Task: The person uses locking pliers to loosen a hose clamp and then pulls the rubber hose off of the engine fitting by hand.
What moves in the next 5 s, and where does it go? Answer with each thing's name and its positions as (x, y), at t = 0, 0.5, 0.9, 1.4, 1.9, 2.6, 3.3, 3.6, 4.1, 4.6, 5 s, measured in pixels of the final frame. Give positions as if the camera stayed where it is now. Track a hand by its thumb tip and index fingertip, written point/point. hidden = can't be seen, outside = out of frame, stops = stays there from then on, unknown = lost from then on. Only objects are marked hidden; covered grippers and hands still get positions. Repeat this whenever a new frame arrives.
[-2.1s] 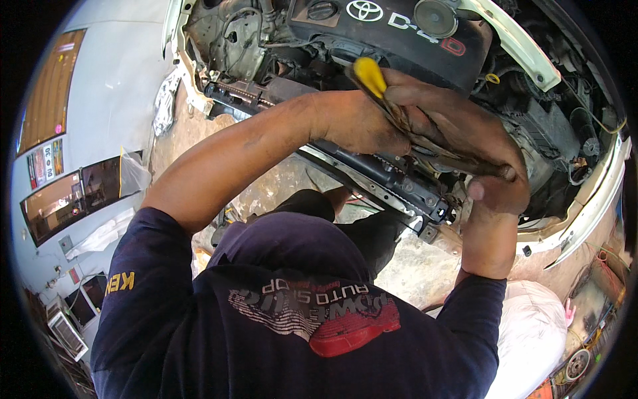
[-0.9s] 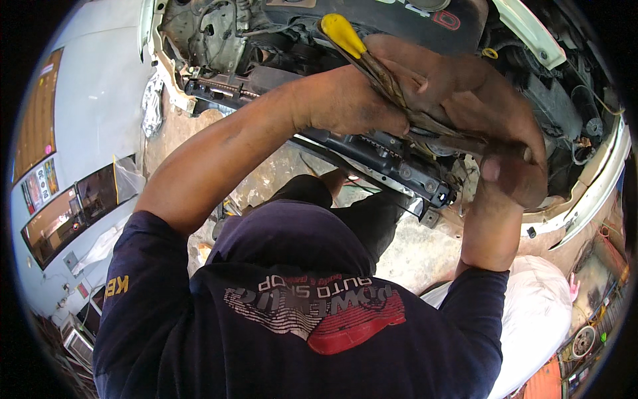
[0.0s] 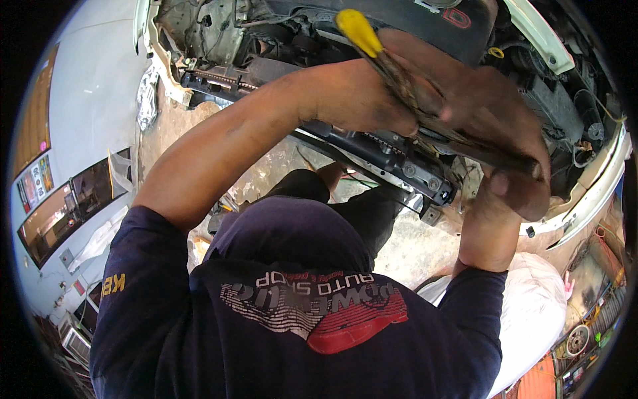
locking pliers with yellow lever: (434, 130) (430, 125) (429, 133) (426, 135) (443, 148) (452, 143) (466, 157) (470, 140) (443, 84) (459, 100) (470, 113)
metal hose clamp: hidden hidden hidden hidden hidden (377, 114) (385, 110) (388, 106) (390, 98) (388, 100) (386, 102)
left hand: (405, 133)/(426, 116) (403, 129)/(418, 115) (395, 132)/(404, 129) (392, 138)/(404, 124) (407, 144)/(412, 134) (375, 121)/(359, 113) (372, 101)/(362, 109) (377, 96)/(368, 106) (357, 77)/(363, 93) (363, 93)/(365, 100) (371, 108)/(369, 110)
right hand: (504, 207)/(455, 106) (492, 175)/(401, 56) (492, 222)/(402, 61) (497, 211)/(431, 68) (509, 196)/(453, 87) (553, 168)/(533, 138) (543, 195)/(519, 158) (552, 174)/(536, 145) (477, 33)/(453, 30) outside (552, 103)/(528, 82)

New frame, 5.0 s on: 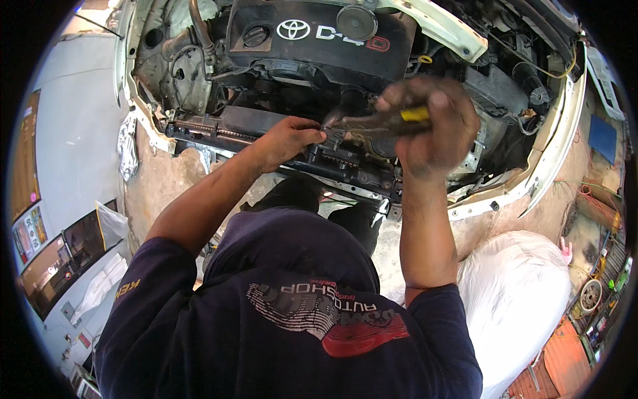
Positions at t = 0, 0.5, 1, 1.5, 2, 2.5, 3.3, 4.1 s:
locking pliers with yellow lever: (377, 124) (331, 102) (373, 98) (392, 141) (326, 87) (345, 80) (340, 95) (332, 105)
left hand: (324, 134)/(324, 136) (310, 125)/(315, 125) (323, 125)/(326, 129) (323, 129)/(324, 133) (314, 119)/(316, 101) (368, 123)/(374, 109) (357, 128)/(377, 116) (335, 111)/(367, 94)
right hand: (440, 94)/(419, 85) (336, 60)/(329, 53) (437, 45)/(410, 39) (459, 139)/(442, 123) (302, 22)/(302, 27) (349, 72)/(360, 65) (350, 82)/(358, 74) (352, 79)/(364, 66)

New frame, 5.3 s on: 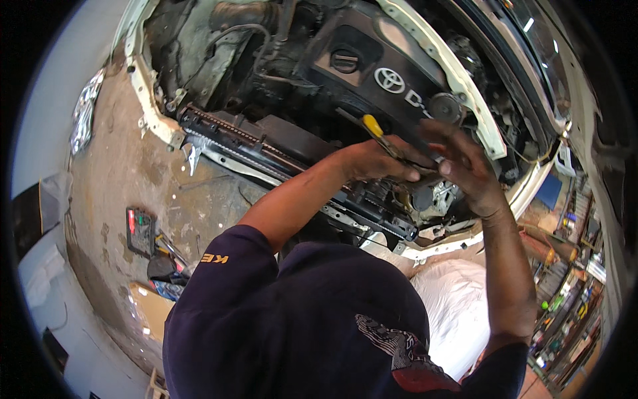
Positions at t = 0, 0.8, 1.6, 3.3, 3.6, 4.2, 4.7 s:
locking pliers with yellow lever: (411, 168) (412, 173) (436, 195) (437, 192) (404, 116) (484, 188) (457, 216)
left hand: (413, 180)/(430, 167) (410, 190)/(421, 176) (380, 184)/(355, 183) (385, 173)/(367, 188) (383, 159)/(378, 173) (385, 194)/(366, 172) (370, 181)/(362, 166)
right hand: (439, 163)/(426, 127) (459, 157)/(403, 113) (497, 203)/(479, 198) (462, 197)/(460, 191) (414, 98)/(423, 95) (509, 215)/(508, 205) (474, 230)/(473, 223)

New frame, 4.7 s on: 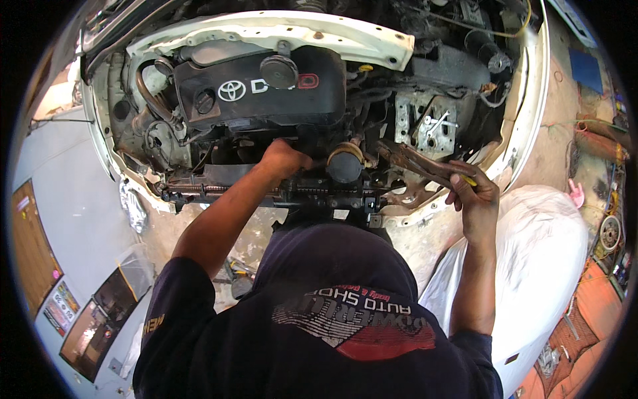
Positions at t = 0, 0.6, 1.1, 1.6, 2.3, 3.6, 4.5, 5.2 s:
locking pliers with yellow lever: (419, 165) (427, 186) (419, 222) (423, 208) (446, 236) (324, 220) (353, 211) (347, 185)
black rubber hose: (307, 147) (292, 134) (292, 143) (292, 147) (303, 145) stops
left hand: (308, 168)/(304, 155) (306, 162)/(296, 142) (299, 183)/(286, 167) (299, 170)/(285, 158) (308, 194)/(285, 155) (271, 192)/(291, 192) (326, 181)/(341, 182) (325, 176)/(349, 165)
right hand: (453, 174)/(451, 163) (452, 199)/(449, 189) (440, 266)/(436, 233) (441, 263)/(442, 222) (422, 305)/(433, 307) (397, 230)/(390, 232) (383, 257)/(377, 232) (368, 223)/(354, 167)

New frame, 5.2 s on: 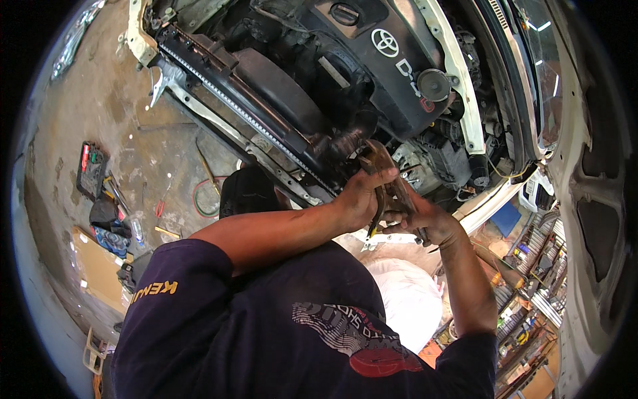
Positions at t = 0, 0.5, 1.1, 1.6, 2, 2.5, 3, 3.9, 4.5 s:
locking pliers with yellow lever: (391, 188) (393, 178) (396, 169) (395, 167) (395, 177) (390, 165) (378, 166) (367, 179) (365, 174)
black rubber hose: (357, 131) (357, 131) (357, 131) (357, 131) (357, 131) (360, 124) (350, 114) (348, 129) (350, 129)
metal hose clamp: (347, 141) (347, 141) (347, 141) (347, 141) (347, 141) (352, 138) (353, 128) (346, 138) (345, 136)
left hand: (394, 171)/(398, 175) (393, 159)/(398, 159) (395, 151)/(398, 154) (394, 150)/(398, 156) (397, 160)/(391, 157) (353, 161)/(339, 137) (345, 123)/(334, 124) (343, 138)/(334, 130) (352, 126)/(340, 142)
right hand: (405, 226)/(388, 177) (413, 218)/(397, 161) (411, 204)/(394, 157) (415, 207)/(388, 161) (410, 215)/(390, 175) (413, 203)/(402, 192) (392, 203)/(380, 186) (380, 218)/(367, 188) (370, 212)/(365, 190)

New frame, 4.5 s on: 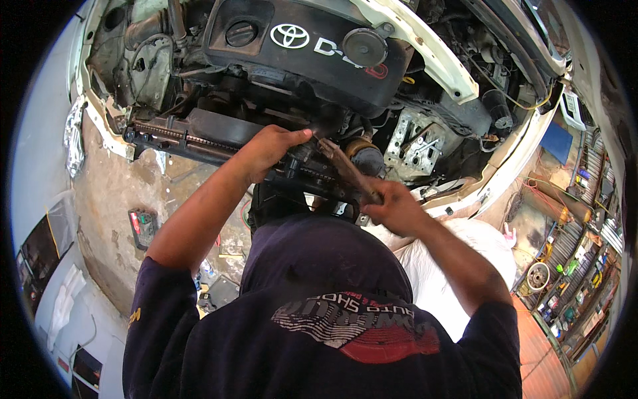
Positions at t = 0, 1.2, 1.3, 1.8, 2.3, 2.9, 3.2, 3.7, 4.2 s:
locking pliers with yellow lever: (348, 171) (358, 179) (363, 194) (378, 229) (379, 247) (382, 247) (376, 243) (393, 243) (377, 227)
black rubber hose: (325, 125) (322, 127) (319, 132) (302, 119) (301, 107) (306, 107) (306, 109) (299, 118) (299, 120)
metal hose clamp: (315, 140) (311, 143) (307, 145) (275, 115) hidden hidden hidden (275, 113) (275, 116)
left hand: (312, 130)/(313, 147) (312, 155)/(304, 133) (315, 168)/(300, 136) (283, 145)/(288, 118) (314, 130)/(297, 114) (316, 125)/(299, 112) (315, 122)/(301, 110) (302, 134)/(287, 116) (296, 145)/(297, 125)
right hand: (363, 209)/(356, 185) (381, 216)/(378, 201) (381, 226)/(379, 211) (379, 262)/(379, 254) (375, 275)/(375, 265) (378, 272)/(378, 269) (373, 273)/(372, 260) (385, 271)/(384, 264) (375, 261)/(372, 249)

